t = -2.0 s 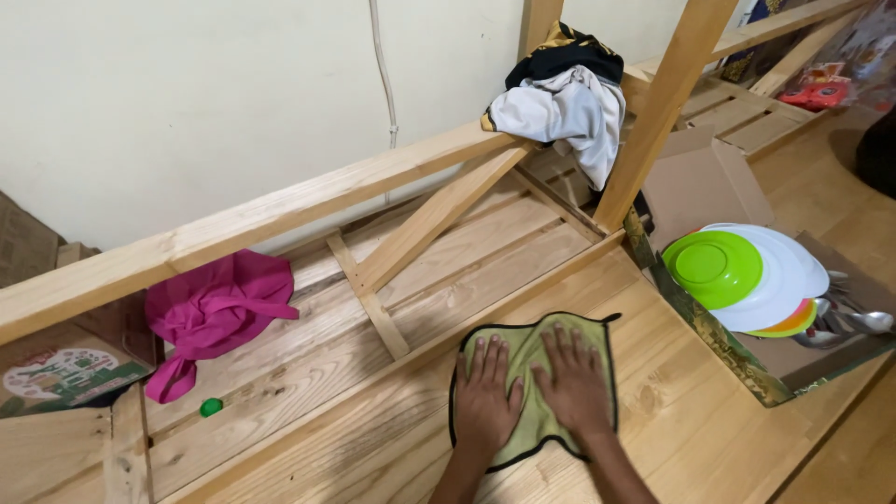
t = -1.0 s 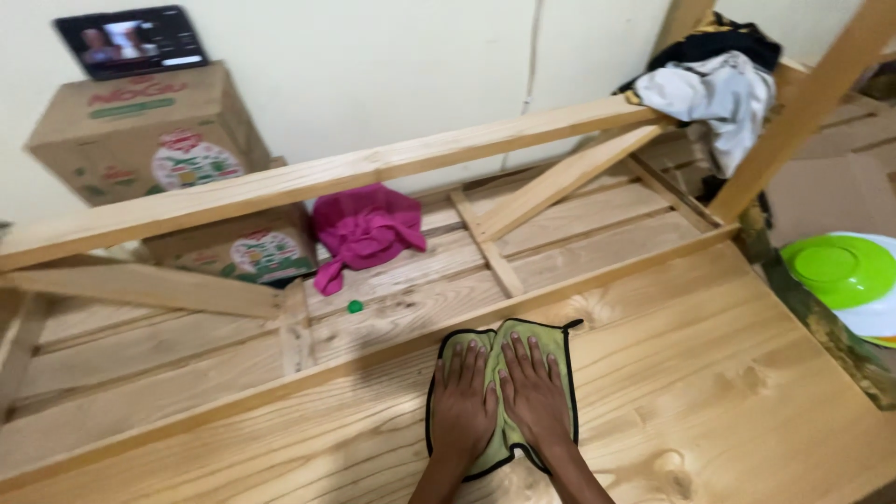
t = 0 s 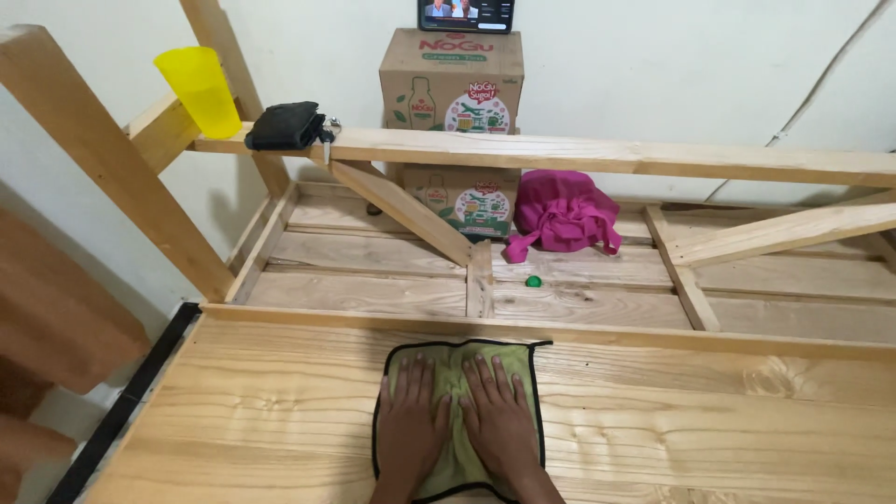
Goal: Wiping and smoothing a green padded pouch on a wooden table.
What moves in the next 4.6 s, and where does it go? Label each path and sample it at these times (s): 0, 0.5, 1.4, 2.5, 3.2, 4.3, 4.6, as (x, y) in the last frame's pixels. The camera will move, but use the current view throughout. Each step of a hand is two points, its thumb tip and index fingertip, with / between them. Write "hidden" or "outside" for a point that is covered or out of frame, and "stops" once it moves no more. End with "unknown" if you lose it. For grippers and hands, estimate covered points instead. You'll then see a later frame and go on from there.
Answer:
green and dark gray cloth pouch: (458, 417) (515, 421) (604, 418) (469, 432) (612, 431) (415, 416) (403, 421)
left hand: (447, 398)/(426, 361) (491, 399)/(472, 358) (587, 396)/(571, 356) (444, 414)/(420, 375) (593, 407)/(576, 365) (392, 391)/(369, 356) (380, 394)/(355, 362)
right hand: (464, 400)/(471, 364) (542, 406)/(549, 369) (627, 406)/(644, 373) (489, 427)/(494, 382) (634, 418)/(649, 383) (432, 398)/(441, 360) (421, 408)/(429, 368)

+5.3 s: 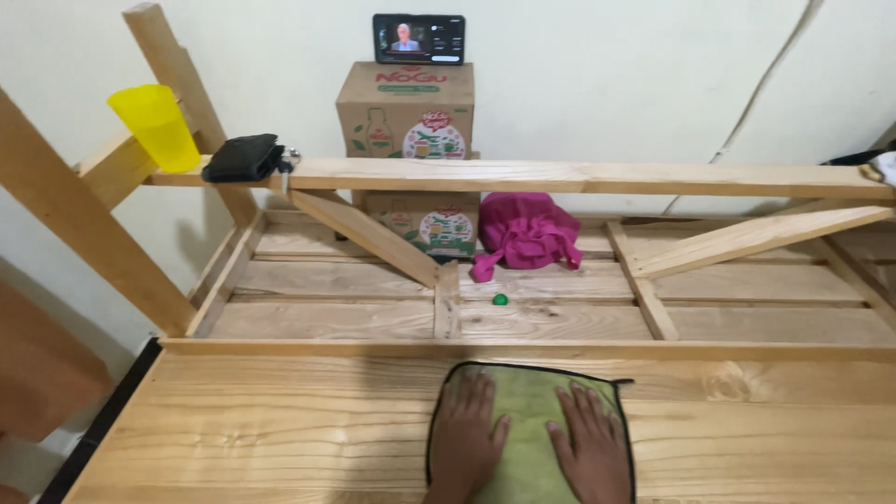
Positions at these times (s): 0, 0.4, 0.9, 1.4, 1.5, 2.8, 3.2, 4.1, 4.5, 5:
green and dark gray cloth pouch: (529, 437) (590, 448) (566, 432) (513, 447) (511, 447) (499, 445) (512, 443) (549, 440) (551, 446) (563, 388)
left hand: (508, 419)/(486, 377) (570, 438)/(555, 393) (555, 416)/(537, 376) (493, 440)/(473, 397) (494, 442)/(472, 399) (477, 446)/(457, 403) (475, 428)/(461, 390) (440, 395)/(433, 372) (492, 383)/(485, 369) (471, 409)/(476, 390)
right hand: (553, 426)/(565, 387) (615, 453)/(632, 419) (578, 415)/(598, 382) (533, 441)/(546, 398) (531, 441)/(544, 399) (520, 448)/(532, 407) (512, 443)/(522, 394) (546, 422)/(554, 389) (605, 412)/(620, 396) (681, 459)/(665, 415)

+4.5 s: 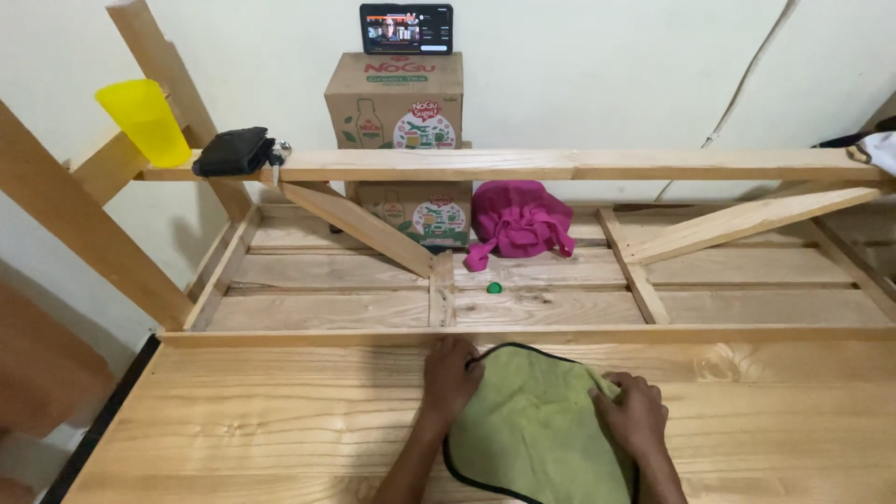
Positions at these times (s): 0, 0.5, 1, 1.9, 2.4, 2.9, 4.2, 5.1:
green and dark gray cloth pouch: (540, 427) (548, 369) (524, 422) (574, 418) (606, 421) (602, 423) (547, 407) (595, 424)
left hand: (481, 368)/(475, 355) (457, 391)/(463, 373) (482, 399)/(475, 380) (456, 379)/(450, 359) (453, 377)/(450, 362) (452, 380)/(450, 364) (450, 380)/(449, 363) (497, 410)/(491, 403)
right hand: (593, 393)/(608, 377) (661, 434)/(647, 392) (547, 416)/(549, 392) (526, 402)/(541, 366) (560, 408)/(577, 374) (570, 412)/(589, 372) (519, 393)/(530, 357) (605, 414)/(604, 390)

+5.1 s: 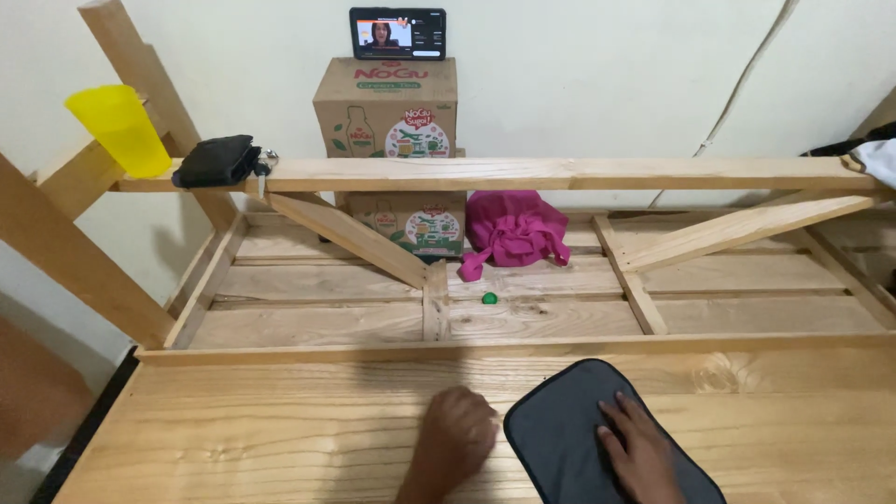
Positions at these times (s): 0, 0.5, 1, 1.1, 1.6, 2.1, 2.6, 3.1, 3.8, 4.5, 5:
green and dark gray cloth pouch: (595, 441) (551, 437) (549, 445) (553, 458) (569, 475) (616, 456) (625, 455) (562, 460) (536, 458) (524, 440) (588, 443)
left hand: (494, 431)/(489, 424) (509, 449)/(492, 415) (491, 458)/(482, 444) (489, 455)/(478, 448) (469, 407)/(464, 394) (474, 419)/(474, 405) (469, 408)/(454, 385) (466, 403)/(450, 382) stops
right hand: (605, 430)/(603, 405) (621, 440)/(614, 419) (631, 462)/(628, 452) (648, 470)/(642, 460) (633, 435)/(639, 423) (589, 431)/(609, 400) (579, 445)/(586, 400) (524, 471)/(527, 420) (504, 470)/(499, 427) (488, 435)/(495, 393) (558, 411)/(571, 401)

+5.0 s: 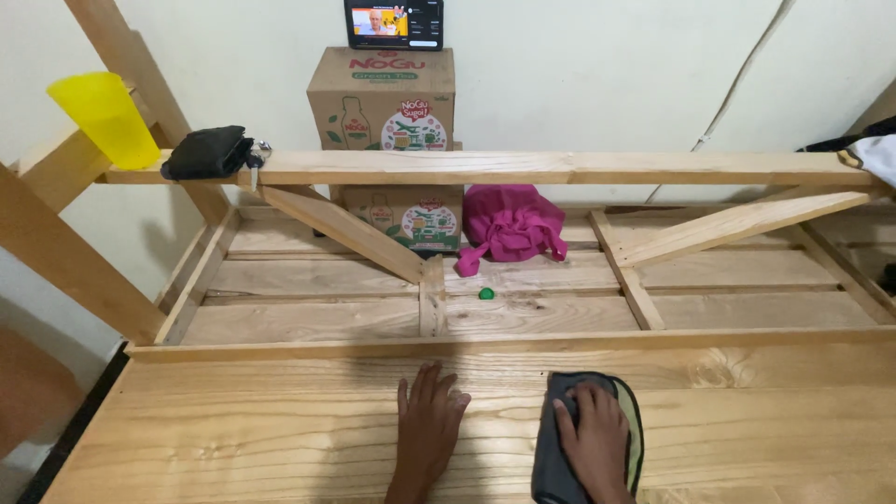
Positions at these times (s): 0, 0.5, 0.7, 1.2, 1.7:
green and dark gray cloth pouch: (587, 438) (559, 451) (582, 437) (551, 447) (530, 428)
right hand: (557, 406)/(570, 396) (518, 448)/(529, 426) (551, 408)/(570, 394) (510, 439)/(522, 412) (491, 421)/(497, 386)

